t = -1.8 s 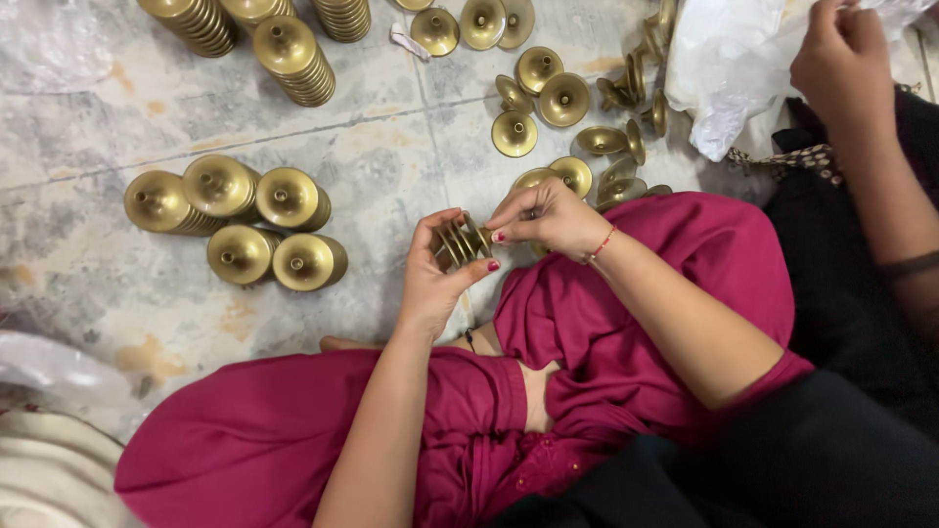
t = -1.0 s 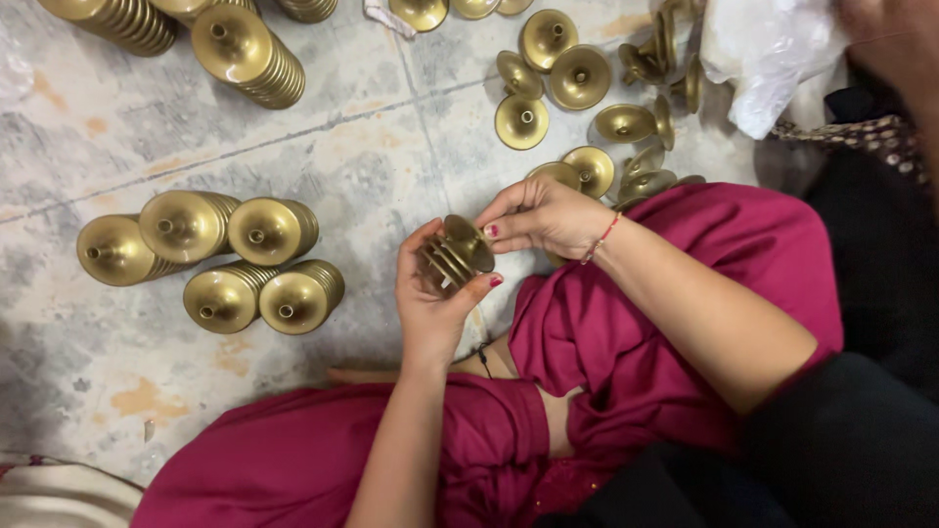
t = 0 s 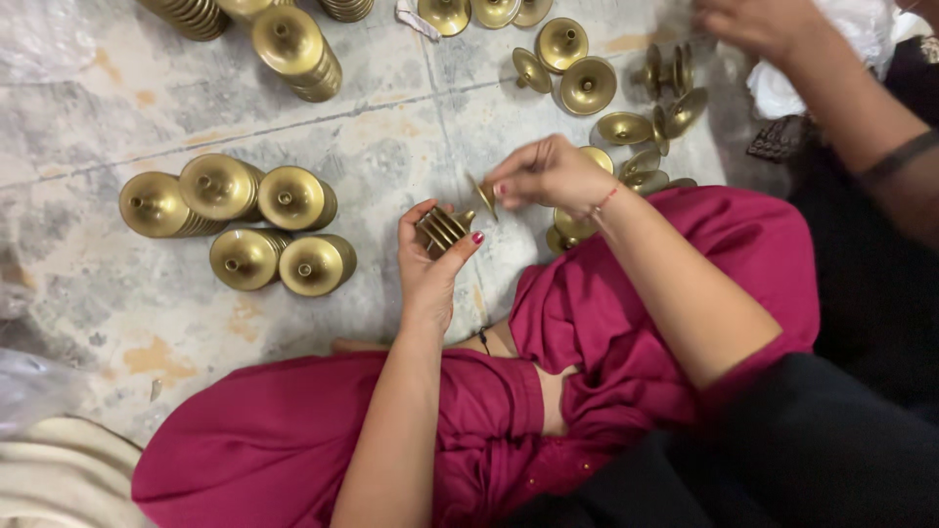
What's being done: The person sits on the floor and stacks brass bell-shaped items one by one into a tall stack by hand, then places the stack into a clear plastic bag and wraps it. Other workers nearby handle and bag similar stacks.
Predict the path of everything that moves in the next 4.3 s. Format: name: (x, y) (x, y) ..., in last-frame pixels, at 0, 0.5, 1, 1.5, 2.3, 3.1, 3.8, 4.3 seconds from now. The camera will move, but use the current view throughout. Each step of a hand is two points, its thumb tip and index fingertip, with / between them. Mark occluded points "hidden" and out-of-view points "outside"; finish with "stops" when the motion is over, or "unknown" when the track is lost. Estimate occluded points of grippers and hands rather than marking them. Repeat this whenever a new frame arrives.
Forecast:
stack of brass bells: (443, 230) (465, 236) (456, 223) (466, 221) (459, 229) (467, 242) (468, 242) (463, 236)
brass bell piece: (587, 85) (587, 85) (573, 122) (562, 152) (497, 215) hidden hidden hidden
brass bell piece: hidden (540, 187) (540, 187) (540, 187) hidden hidden (515, 192) (492, 198)
left hand: (479, 242)/(436, 203) (493, 254)/(461, 210) (481, 236)/(450, 192) (454, 220)/(452, 177) (483, 230)/(457, 196) (475, 229)/(458, 192) (492, 233)/(465, 196) (494, 232)/(462, 194)
right hand: (501, 191)/(492, 185) (520, 155)/(527, 123) (539, 150)/(533, 121) (558, 155)/(544, 120) (510, 228)/(489, 179) (501, 241)/(478, 209) (527, 183)/(525, 172) (509, 217)/(492, 182)

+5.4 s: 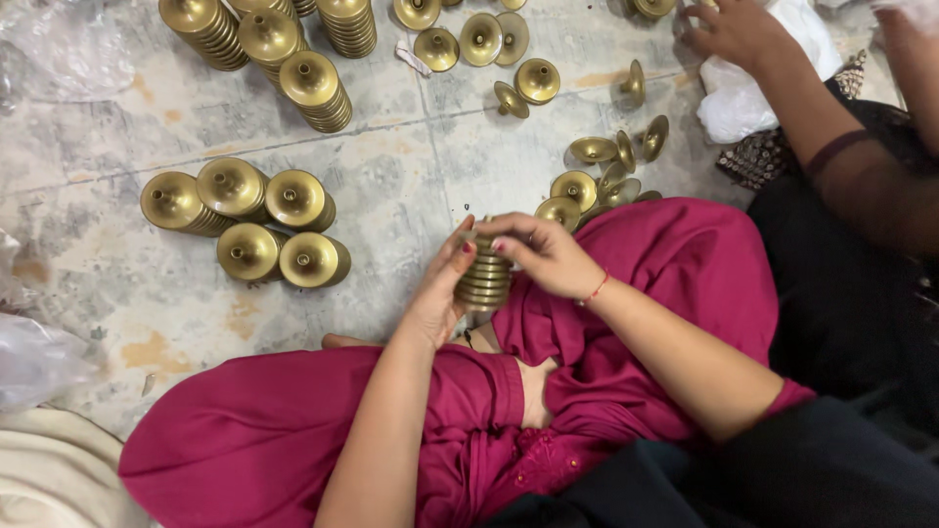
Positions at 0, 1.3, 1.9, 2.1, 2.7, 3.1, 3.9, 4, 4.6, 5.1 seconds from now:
stack of brass bells: (483, 273) (458, 256) (335, 216) stops
stack of brass bells: hidden hidden hidden hidden (495, 206) (446, 241) (452, 238) (453, 235) (445, 245) (455, 248)
left hand: (467, 246)/(469, 225) (427, 228)/(433, 207) (437, 246)/(423, 204) (447, 231)/(431, 197) (466, 223)/(438, 212) (445, 232)/(441, 214) (455, 242)/(455, 203) (454, 230)/(451, 203) (434, 233)/(438, 213) (420, 223)/(451, 211)
right hand: (499, 246)/(480, 231) (478, 226)/(458, 201) (387, 207)/(382, 162) (483, 116)/(497, 56) (494, 223)/(488, 190) (530, 170)/(535, 132) (488, 208)/(476, 195) (490, 225)/(469, 212) (479, 254)/(458, 233) (486, 241)/(475, 235)

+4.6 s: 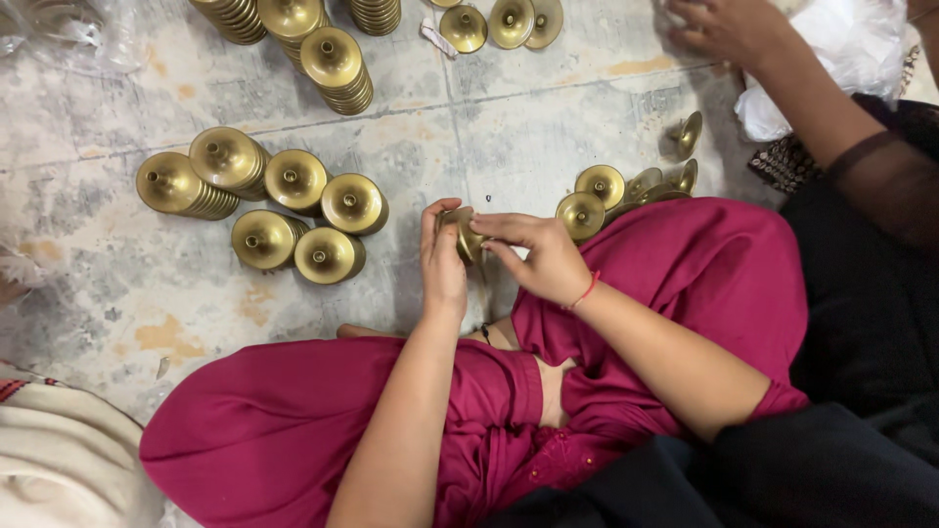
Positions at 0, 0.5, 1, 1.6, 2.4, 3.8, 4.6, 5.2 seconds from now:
stack of brass bells: (462, 235) (471, 238) (462, 247) (477, 224) (437, 221) (490, 248) (485, 225) (492, 232)
left hand: (451, 222)/(456, 201) (438, 212)/(470, 200) (477, 233)/(466, 214) (507, 240)/(475, 192) (471, 224)/(432, 192) (518, 265)/(499, 223) (512, 240)/(488, 198) (522, 254)/(488, 200)
right hand: (497, 246)/(477, 224) (503, 231)/(492, 224) (571, 205)/(574, 181) (521, 223)/(499, 209) (484, 221)/(482, 203) (531, 243)/(520, 218) (568, 195)/(562, 191) (533, 228)/(518, 213)

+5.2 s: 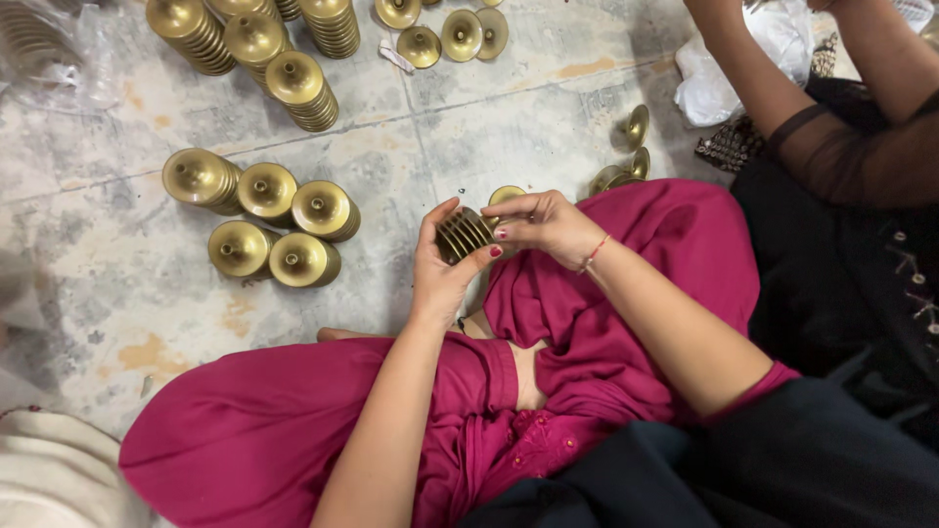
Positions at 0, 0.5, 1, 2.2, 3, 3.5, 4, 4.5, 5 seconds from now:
stack of brass bells: (465, 235) (493, 276) (471, 256) (452, 246) (447, 240) (451, 240) (456, 241) (456, 245) (452, 254)
brass bell piece: (508, 198) (508, 198) (494, 220) hidden hidden hidden hidden hidden hidden
left hand: (495, 251)/(458, 204) (520, 294)/(491, 253) (497, 261)/(477, 241) (468, 245)/(446, 225) (451, 236)/(438, 205) (467, 231)/(437, 205) (475, 238)/(446, 198) (456, 226)/(449, 211) (466, 238)/(449, 232)
right hand: (504, 228)/(489, 215) (515, 269)/(506, 268) (513, 219)/(505, 215) (481, 223)/(475, 207) (450, 198)/(445, 200) (476, 201)/(455, 186) (476, 213)/(453, 196) (472, 221)/(447, 211) (472, 211)/(458, 202)

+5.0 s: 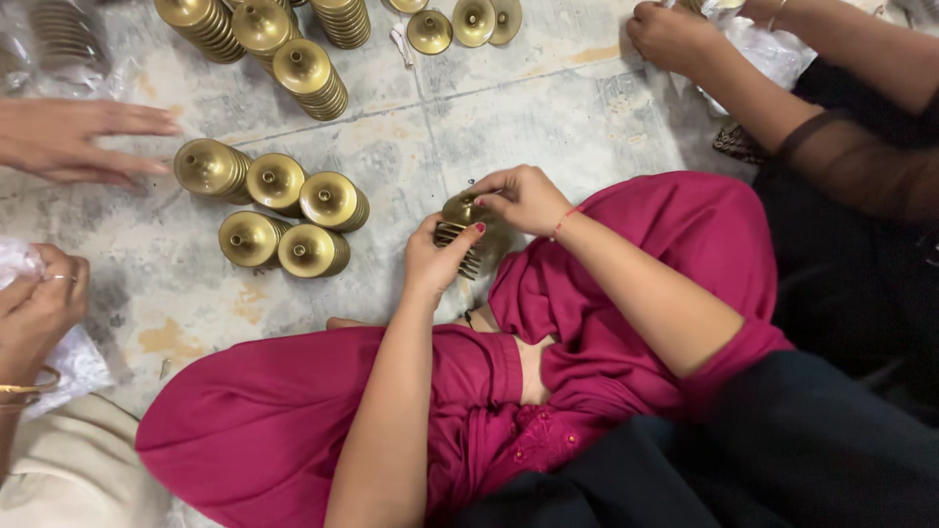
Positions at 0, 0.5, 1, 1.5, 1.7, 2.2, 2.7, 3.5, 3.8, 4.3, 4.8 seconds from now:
stack of brass bells: (461, 245) (461, 238) (461, 241) (440, 226) (438, 192) (321, 143) (316, 149) stops
brass bell piece: hidden (485, 272) (485, 272) (485, 272) (485, 272) (485, 272) (485, 272) (463, 303) (466, 234) (526, 60) (526, 60)
left hand: (476, 228)/(460, 221) (459, 211)/(453, 199) (471, 224)/(452, 202) (397, 200)/(415, 191) (414, 211)/(406, 209) (436, 214)/(425, 206) (440, 205)/(433, 198) (454, 240)/(456, 238) (449, 221)/(448, 219) (476, 219)/(476, 213) (74, 318)/outside
right hand: (483, 200)/(469, 190) (489, 223)/(461, 197) (487, 198)/(467, 180) (458, 263)/(438, 197) (477, 221)/(425, 192) (403, 170)/(319, 146) (510, 269)/(500, 247) (476, 315)/(459, 289) (486, 247)/(479, 249) (575, 179)/(580, 155) (622, 194)/(633, 179)

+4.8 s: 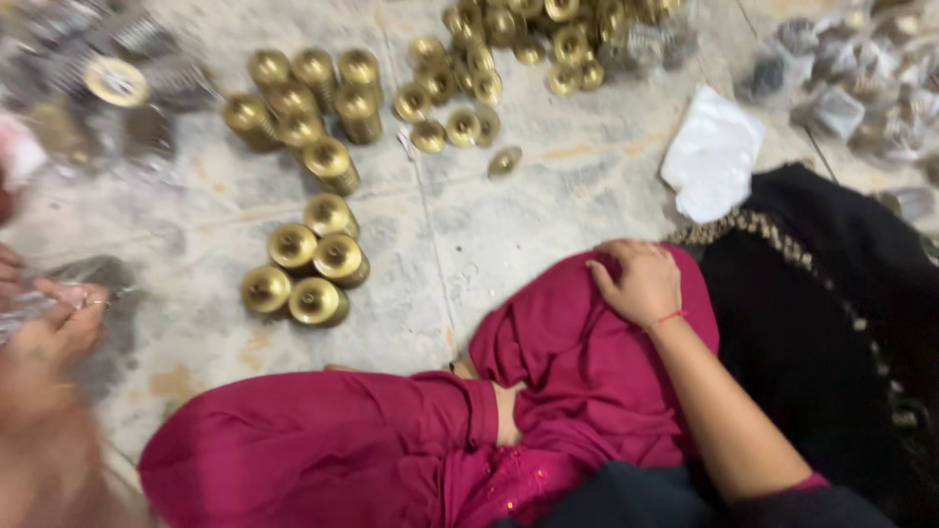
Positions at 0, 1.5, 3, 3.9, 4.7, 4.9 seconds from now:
pile of plastic bags: (713, 153) (703, 163) (547, 209) (576, 200) (626, 170) (626, 170)
clear plastic bag: hidden hidden (464, 264) (440, 262) (451, 301) (455, 317)
left hand: (159, 299)/(104, 247) (470, 337)/(466, 299) (439, 271)/(436, 261) (385, 255)/(390, 247) (390, 265)/(398, 242) (417, 274)/(419, 257)
right hand: (591, 264)/(600, 252) (668, 222)/(712, 167) (539, 261)/(517, 195) (549, 227)/(560, 231) (436, 292)/(425, 275) (447, 285)/(436, 266)

